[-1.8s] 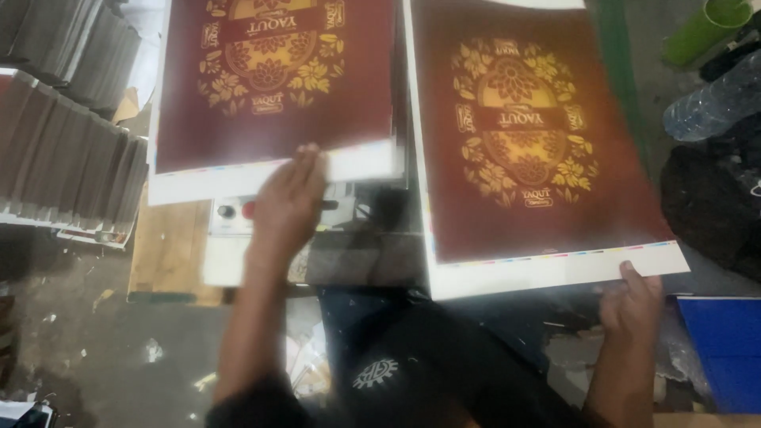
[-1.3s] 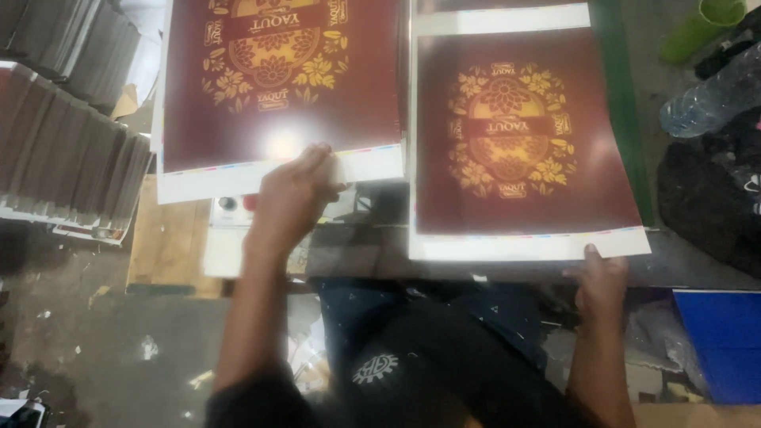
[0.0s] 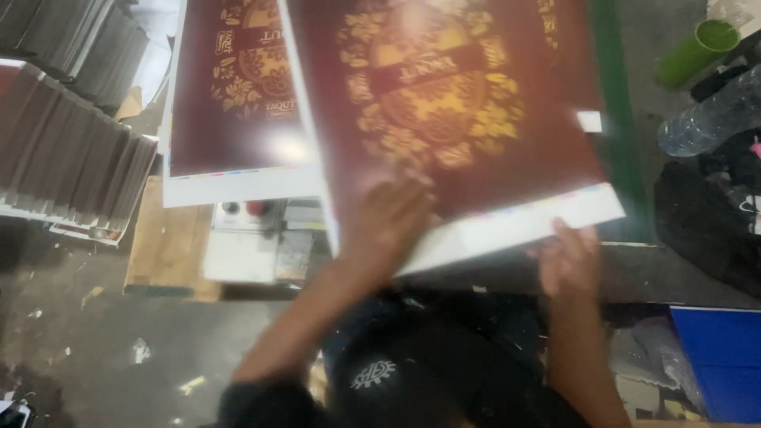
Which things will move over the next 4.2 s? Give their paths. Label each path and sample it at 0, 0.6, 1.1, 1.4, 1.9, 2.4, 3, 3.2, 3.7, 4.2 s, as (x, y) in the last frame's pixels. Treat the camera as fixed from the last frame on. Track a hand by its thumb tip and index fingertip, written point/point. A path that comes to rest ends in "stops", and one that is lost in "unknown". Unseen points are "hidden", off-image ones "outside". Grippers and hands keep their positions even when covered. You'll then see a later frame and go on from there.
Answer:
maroon and gold printed sheet: (426, 69) (531, 141) (519, 127) (511, 35) (511, 35) (511, 35) (511, 35) hidden hidden hidden
maroon and gold printed sheet: (250, 48) (277, 33) (283, 36) (255, 49) (356, 62) (489, 95) (523, 148) (515, 139) (506, 89) (506, 89)
maroon and gold printed sheet: hidden hidden hidden (328, 49) (328, 49) (328, 49) (289, 38) (295, 40) (302, 50) (431, 52)
left hand: (428, 224)/(429, 201) (312, 152)/(312, 149) (329, 168)/(330, 161) (264, 130)/(264, 124) (460, 229)/(465, 202) (388, 203)/(381, 169) (301, 154)/(302, 152) (320, 159)/(320, 157) (343, 171)/(342, 167) (482, 248)/(481, 220)
right hand: (559, 222)/(565, 208) (621, 277)/(629, 262) (583, 249)/(590, 240) (582, 234)/(594, 226) (489, 225)/(476, 210) (607, 245)/(614, 225) (615, 278)/(624, 266) (596, 267)/(603, 255) (575, 235)/(583, 223) (526, 212)/(522, 202)

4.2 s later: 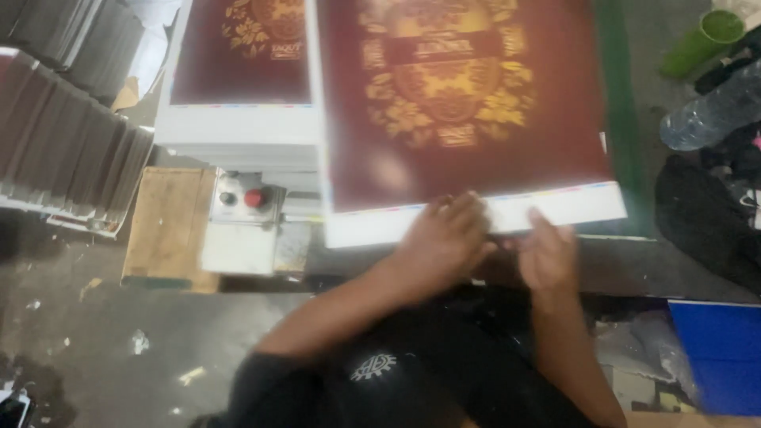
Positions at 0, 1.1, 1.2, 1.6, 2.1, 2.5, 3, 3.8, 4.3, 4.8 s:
maroon and gold printed sheet: (444, 48) (529, 143) (528, 139) (516, 96) (516, 96) (516, 96) hidden hidden hidden hidden
maroon and gold printed sheet: (262, 24) (262, 24) (262, 24) outside (378, 21) (448, 54) (532, 135) (519, 97) (537, 53) hidden
maroon and gold printed sheet: hidden hidden hidden hidden (205, 35) (205, 35) (205, 35) outside (387, 44) (475, 75)
left hand: (487, 248)/(487, 220) (344, 139)/(338, 97) (342, 132)/(338, 104) (358, 154)/(334, 95) (386, 157)/(388, 140) (449, 208)/(448, 179) (362, 155)/(330, 103) (326, 129)/(329, 118) (461, 228)/(467, 204) (378, 150)/(365, 123)
right hand: (531, 212)/(526, 202) (592, 269)/(595, 259) (584, 261)/(585, 255) (572, 216)/(568, 213) (530, 221)/(527, 203) (549, 213)/(551, 196) (607, 275)/(613, 260) (595, 207)/(597, 198) (514, 232)/(509, 212) (588, 234)/(601, 203)

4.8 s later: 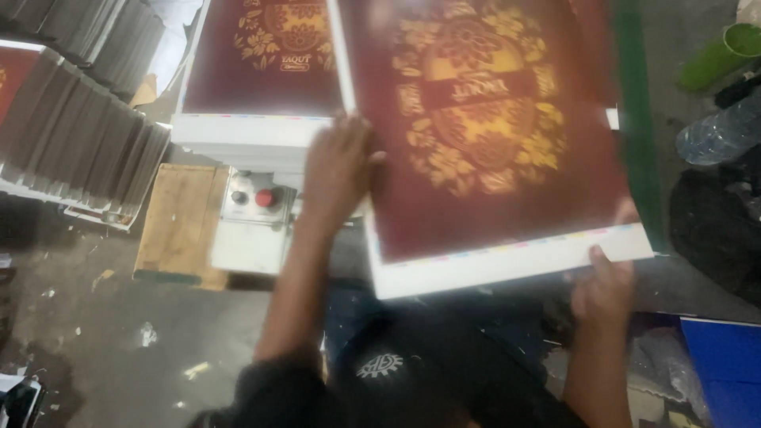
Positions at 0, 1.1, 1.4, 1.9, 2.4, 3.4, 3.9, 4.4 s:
maroon and gold printed sheet: (478, 90) (529, 123) (524, 96) (524, 96) (524, 96) hidden hidden hidden
maroon and gold printed sheet: (279, 18) (321, 14) (313, 6) (366, 20) (475, 64) (523, 122) (523, 71) (523, 71)
maroon and gold printed sheet: hidden hidden hidden (214, 47) (214, 47) (313, 17) (351, 47) (448, 81)
left hand: (382, 159)/(370, 132) (340, 111)/(345, 110) (335, 103)/(319, 116) (406, 155)/(403, 159) (450, 206)/(444, 173) (346, 142)/(347, 140) (426, 203)/(426, 196) (446, 199)/(437, 186)
right hand: (591, 247)/(605, 216) (602, 240)/(610, 231) (595, 239)/(608, 227) (529, 234)/(529, 213) (575, 229)/(574, 224) (604, 234)/(608, 228) (541, 236)/(542, 222) (567, 236)/(564, 234)

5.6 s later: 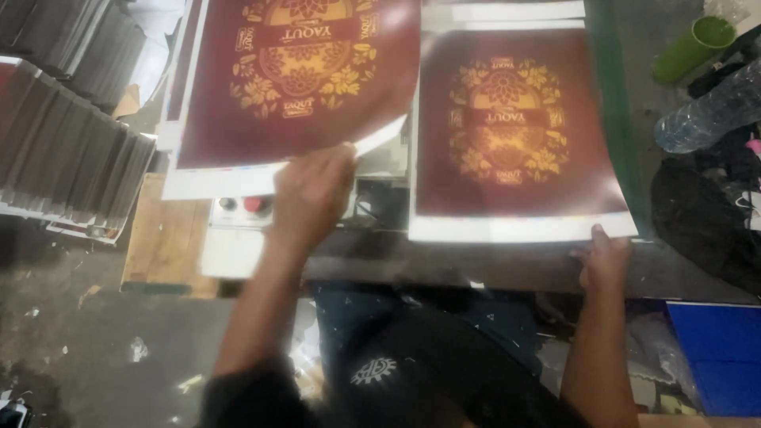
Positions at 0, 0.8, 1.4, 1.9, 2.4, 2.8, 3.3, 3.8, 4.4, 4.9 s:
maroon and gold printed sheet: (505, 118) (505, 6) (505, 6) (505, 6) hidden hidden hidden hidden hidden hidden
maroon and gold printed sheet: (307, 33) (382, 73) (514, 129) (518, 146) (536, 73) (536, 73) (536, 73) (536, 73) (536, 73) hidden
maroon and gold printed sheet: hidden (283, 8) (283, 8) (283, 8) (294, 0) (296, 3) outside (483, 75) (504, 117) (502, 60)
maroon and gold printed sheet: hidden hidden hidden hidden hidden (365, 91) (365, 91) (365, 91) (283, 3) (292, 13)
left hand: (351, 156)/(349, 154) (476, 266)/(473, 238) (337, 154)/(322, 109) (333, 156)/(318, 114) (325, 141)/(309, 136) (307, 98)/(299, 109) (393, 156)/(385, 154) (395, 192)/(391, 165) (354, 159)/(334, 130) (345, 154)/(327, 153)
right hand: (596, 227)/(599, 220) (519, 221)/(510, 213) (619, 272)/(624, 257) (601, 273)/(604, 264) (587, 235)/(593, 227) (586, 249)/(589, 235) (495, 221)/(493, 195) (575, 231)/(581, 218) (576, 235)/(583, 227) (568, 220)/(582, 211)

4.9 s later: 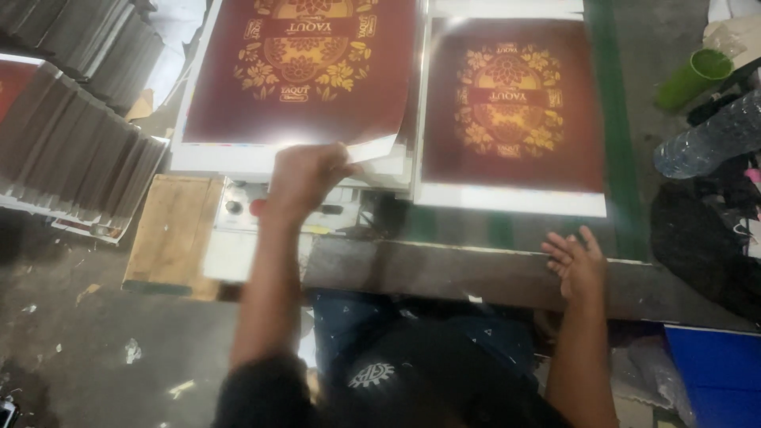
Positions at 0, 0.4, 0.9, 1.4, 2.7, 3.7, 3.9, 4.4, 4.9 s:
maroon and gold printed sheet: (309, 30) (347, 43) (460, 84) (532, 154) (518, 52) (518, 52) hidden hidden hidden
maroon and gold printed sheet: hidden (216, 69) (216, 69) (310, 31) (387, 79) (522, 167) (513, 147) (553, 61) (553, 61)
maroon and gold printed sheet: hidden hidden hidden hidden (243, 80) (306, 55) (304, 55) (328, 67) (420, 67)
left hand: (353, 165)/(335, 164) (415, 170)/(412, 167) (419, 212)/(413, 187) (334, 166)/(335, 149) (465, 253)/(471, 227) (299, 167)/(304, 157) (302, 174)/(313, 160) (343, 194)/(360, 171) (464, 257)/(470, 219)
right hand: (570, 238)/(584, 229) (499, 238)/(496, 216) (573, 240)/(577, 230) (619, 291)/(632, 273) (490, 234)/(477, 220) (609, 295)/(615, 283) (593, 268)/(601, 255) (568, 251)/(578, 241) (543, 224)/(533, 209)

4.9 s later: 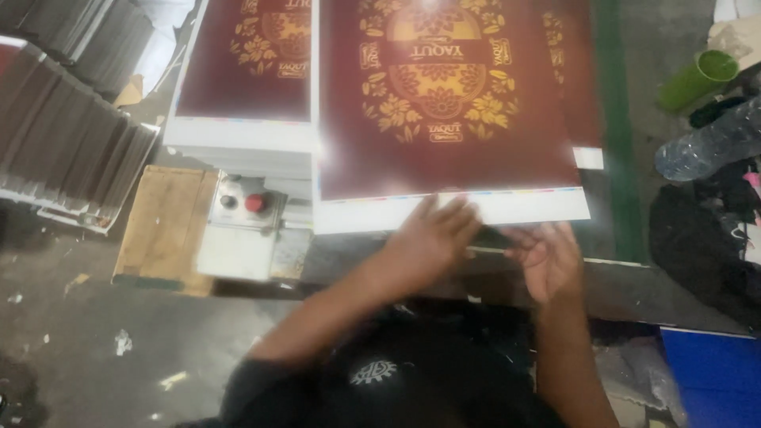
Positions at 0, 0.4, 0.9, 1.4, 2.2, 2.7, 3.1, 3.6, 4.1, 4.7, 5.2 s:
maroon and gold printed sheet: (435, 52) (468, 75) (533, 161) (516, 132) (558, 38) (558, 38) (558, 38) hidden hidden hidden hidden
maroon and gold printed sheet: (262, 30) (262, 30) (262, 30) (320, 29) (395, 67) (485, 120) (524, 153) (522, 132) (557, 23) stops
maroon and gold printed sheet: hidden hidden hidden hidden (299, 16) (299, 16) (299, 16) (316, 17) (348, 37) (436, 73) (527, 144)
left hand: (466, 252)/(474, 214) (377, 152)/(381, 127) (345, 150)/(336, 110) (336, 125)/(334, 129) (483, 258)/(481, 234) (360, 152)/(353, 110) (347, 147)/(340, 120) (326, 104)/(326, 118) (392, 180)/(389, 173) (445, 226)/(445, 195) (349, 155)/(345, 114)
right hand: (546, 222)/(536, 206) (574, 233)/(580, 222) (629, 298)/(646, 281) (588, 256)/(598, 247) (503, 238)/(488, 227) (598, 270)/(613, 244) (621, 300)/(628, 285) (589, 261)/(597, 250) (569, 231)/(586, 222) (550, 230)/(546, 225) (618, 288)/(623, 273)

